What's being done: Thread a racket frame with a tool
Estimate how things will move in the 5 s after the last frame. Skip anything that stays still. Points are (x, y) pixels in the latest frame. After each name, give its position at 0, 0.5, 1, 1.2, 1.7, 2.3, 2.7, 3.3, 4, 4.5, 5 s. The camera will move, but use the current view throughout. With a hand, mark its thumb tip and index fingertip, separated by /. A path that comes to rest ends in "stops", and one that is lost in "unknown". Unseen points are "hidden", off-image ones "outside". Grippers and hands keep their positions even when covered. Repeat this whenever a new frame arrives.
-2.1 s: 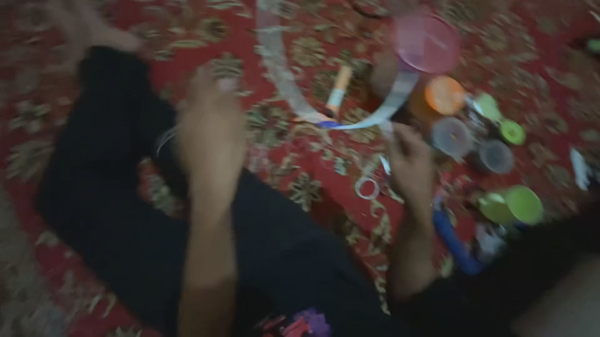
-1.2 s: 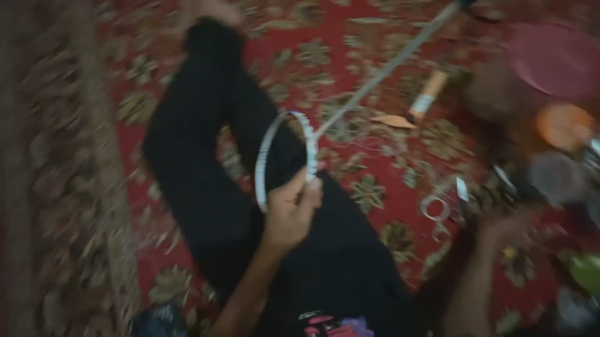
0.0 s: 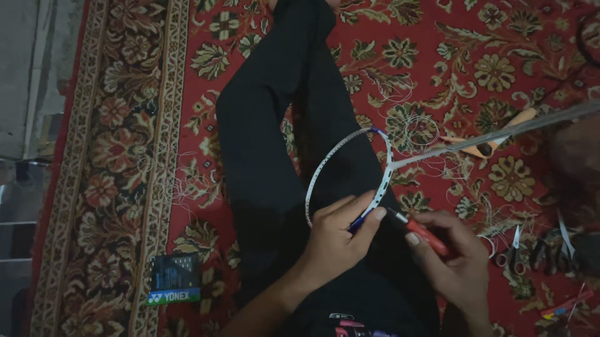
white and blue badminton racket: (391, 166) (393, 169) (393, 169) (394, 170) (398, 174) (391, 180) (382, 153) (379, 156) (400, 170) (396, 171) (391, 155)
red-handled awl tool: (422, 233) (427, 229) (423, 227) (422, 227) (412, 219) (411, 229) (410, 213) (410, 220) (409, 228) (402, 219) (422, 221)
left hand: (381, 211)/(387, 201) (383, 213)/(389, 199) (382, 214)/(388, 201) (382, 215)/(389, 205) (386, 220)/(387, 201) (379, 223)/(381, 201) (370, 208)/(371, 178) (369, 207)/(366, 185) (382, 219)/(383, 195) (381, 219)/(380, 196) (377, 212)/(377, 185)
right hand: (412, 236)/(417, 214) (416, 230)/(424, 210) (409, 231)/(418, 209) (405, 229)/(414, 208) (418, 237)/(406, 218) (396, 232)/(398, 215) (408, 214)/(396, 189) (392, 218)/(396, 203) (402, 231)/(403, 210) (400, 226)/(394, 209) (405, 228)/(410, 198)

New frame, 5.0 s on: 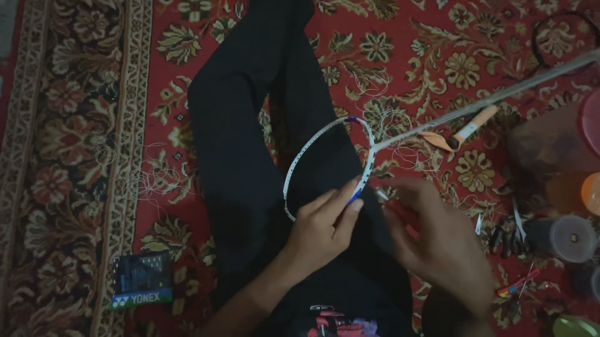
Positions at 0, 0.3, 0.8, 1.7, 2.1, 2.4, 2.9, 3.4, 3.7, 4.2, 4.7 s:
white and blue badminton racket: (373, 148) (369, 146) (371, 147) (374, 156) (373, 137) (368, 135) (370, 138) (381, 152) (378, 151) (380, 143) (369, 128)
red-handled awl tool: (402, 213) (404, 216) (397, 213) (389, 214) (391, 197) (402, 211) (390, 211) (386, 217) (379, 215) (392, 214) (401, 215)
left hand: (360, 205)/(359, 178) (354, 203)/(355, 179) (356, 204)/(359, 183) (359, 210)/(360, 188) (359, 201)/(361, 177) (351, 197)/(354, 178) (352, 200)/(357, 182) (360, 207)/(363, 187) (359, 208)/(361, 187) (361, 207)/(364, 183) (351, 195)/(355, 177)
right hand: (386, 221)/(391, 191) (391, 219)/(394, 201) (380, 219)/(384, 197) (373, 215)/(379, 209) (385, 197)/(381, 185) (385, 215)/(392, 194) (374, 216)/(379, 197) (379, 217)/(379, 202) (376, 217)/(377, 205) (379, 217)/(381, 201) (386, 219)/(392, 201)

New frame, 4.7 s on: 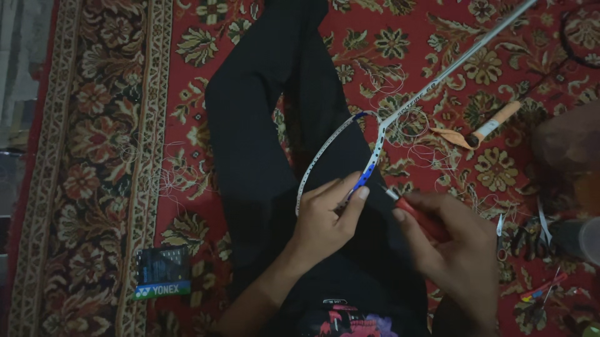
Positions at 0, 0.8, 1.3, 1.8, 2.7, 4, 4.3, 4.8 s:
white and blue badminton racket: (382, 125) (383, 129) (392, 137) (391, 140) (379, 115) (392, 133) (389, 135) (393, 129)
red-handled awl tool: (414, 213) (406, 210) (399, 212) (396, 211) (415, 214) (395, 215) (393, 212) (401, 207)
left hand: (364, 192)/(368, 175) (366, 196)/(371, 183) (376, 202)/(378, 183) (374, 206)/(376, 184) (358, 189)/(363, 175) (371, 203)/(373, 183) (370, 204)/(373, 183) (371, 203)/(375, 179)
right hand: (399, 216)/(406, 198) (391, 211)/(395, 195) (392, 213)/(392, 199) (391, 213)/(389, 201) (402, 217)/(410, 199) (389, 217)/(390, 198) (387, 213)/(387, 199) (394, 210)/(389, 192)

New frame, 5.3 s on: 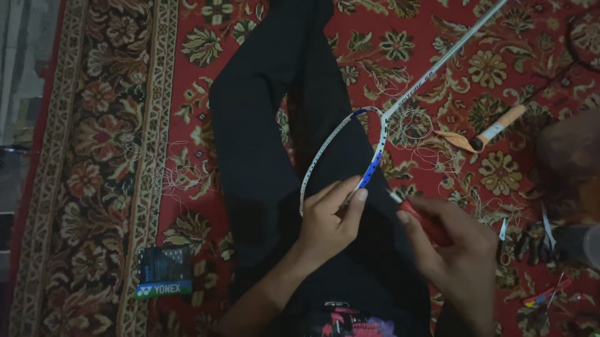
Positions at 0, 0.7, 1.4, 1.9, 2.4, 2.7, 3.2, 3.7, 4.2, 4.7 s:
white and blue badminton racket: (385, 115) (384, 117) (393, 124) (399, 135) (400, 128) (392, 115) (392, 115) (396, 121) (392, 130) (392, 129)
red-handled awl tool: (417, 215) (405, 211) (410, 217) (403, 217) (409, 211) (425, 214) (416, 211) (410, 216) (404, 219) (399, 215)
left hand: (363, 193)/(367, 180) (364, 195)/(369, 182) (373, 201)/(377, 188) (379, 206)/(383, 191) (377, 206)/(381, 182) (374, 196)/(373, 176) (372, 196)/(377, 182) (374, 203)/(379, 187) (373, 208)/(375, 188) (371, 207)/(373, 188)
right hand: (404, 216)/(409, 201) (391, 213)/(395, 197) (397, 216)/(401, 207) (397, 218)/(398, 209) (396, 219)/(402, 195) (412, 215)/(420, 201) (400, 211)/(404, 195) (396, 223)/(402, 198) (383, 218)/(396, 213) (386, 212)/(395, 216)

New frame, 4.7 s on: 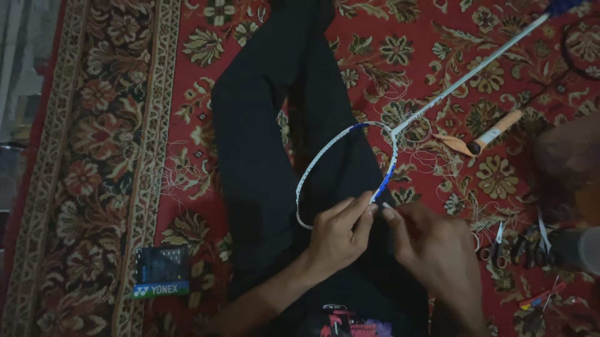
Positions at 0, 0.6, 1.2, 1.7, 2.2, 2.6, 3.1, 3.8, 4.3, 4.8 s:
white and blue badminton racket: (394, 132) (387, 118) (382, 106) (379, 108) (384, 112) (387, 115) (388, 126) (398, 124) (383, 110) (383, 109)
red-handled awl tool: (399, 217) (391, 215) (417, 224) (406, 219) (406, 217) (408, 220) (404, 218) (410, 213) (423, 224) (408, 213)
left hand: (372, 209)/(373, 191) (369, 204)/(375, 194) (366, 197)/(373, 192) (366, 197)/(370, 177) (371, 202)/(380, 194) (373, 203)/(382, 195) (372, 209)/(375, 187) (381, 210)/(383, 185) (373, 195)/(374, 178) (371, 195)/(372, 175)
right hand: (387, 214)/(395, 219) (393, 207)/(384, 230) (402, 227)/(414, 202) (392, 218)/(397, 203) (391, 220)/(397, 201) (393, 223)/(398, 206) (386, 217)/(392, 207) (407, 211)/(399, 207) (410, 224)/(421, 199) (392, 216)/(398, 199)

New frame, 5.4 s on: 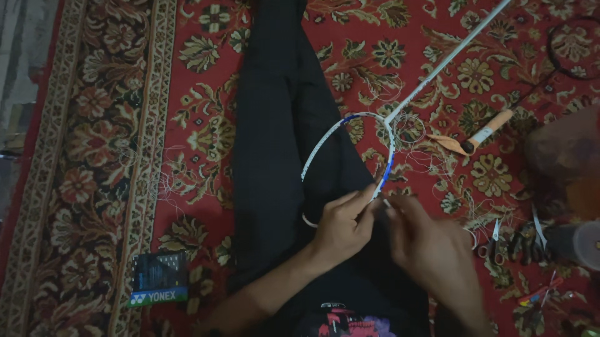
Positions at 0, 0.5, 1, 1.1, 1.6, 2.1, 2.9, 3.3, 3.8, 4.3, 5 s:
white and blue badminton racket: (387, 121) (387, 126) (371, 108) (369, 108) (373, 108) (372, 114) (366, 103) (367, 104) (368, 104) (376, 119) (365, 100)
red-handled awl tool: (397, 214) (395, 212) (411, 214) (411, 216) (399, 211) (388, 211) (402, 209) (394, 207) (394, 208) (389, 215) (390, 201)
left hand: (375, 205)/(381, 179) (377, 207)/(379, 186) (367, 193)/(371, 177) (366, 192)/(371, 184) (367, 195)/(375, 183) (377, 211)/(371, 201) (367, 190)/(370, 198) (367, 192)/(368, 204) (365, 192)/(363, 204) (371, 213)/(370, 206) (367, 192)/(359, 203)
right hand: (390, 217)/(390, 200) (395, 215)/(390, 204) (396, 219)/(407, 201) (397, 218)/(402, 203) (387, 214)/(390, 199) (379, 213)/(383, 203) (388, 211)/(392, 195) (380, 211)/(385, 197) (378, 213)/(383, 197) (372, 216)/(376, 207) (380, 198)/(373, 183)

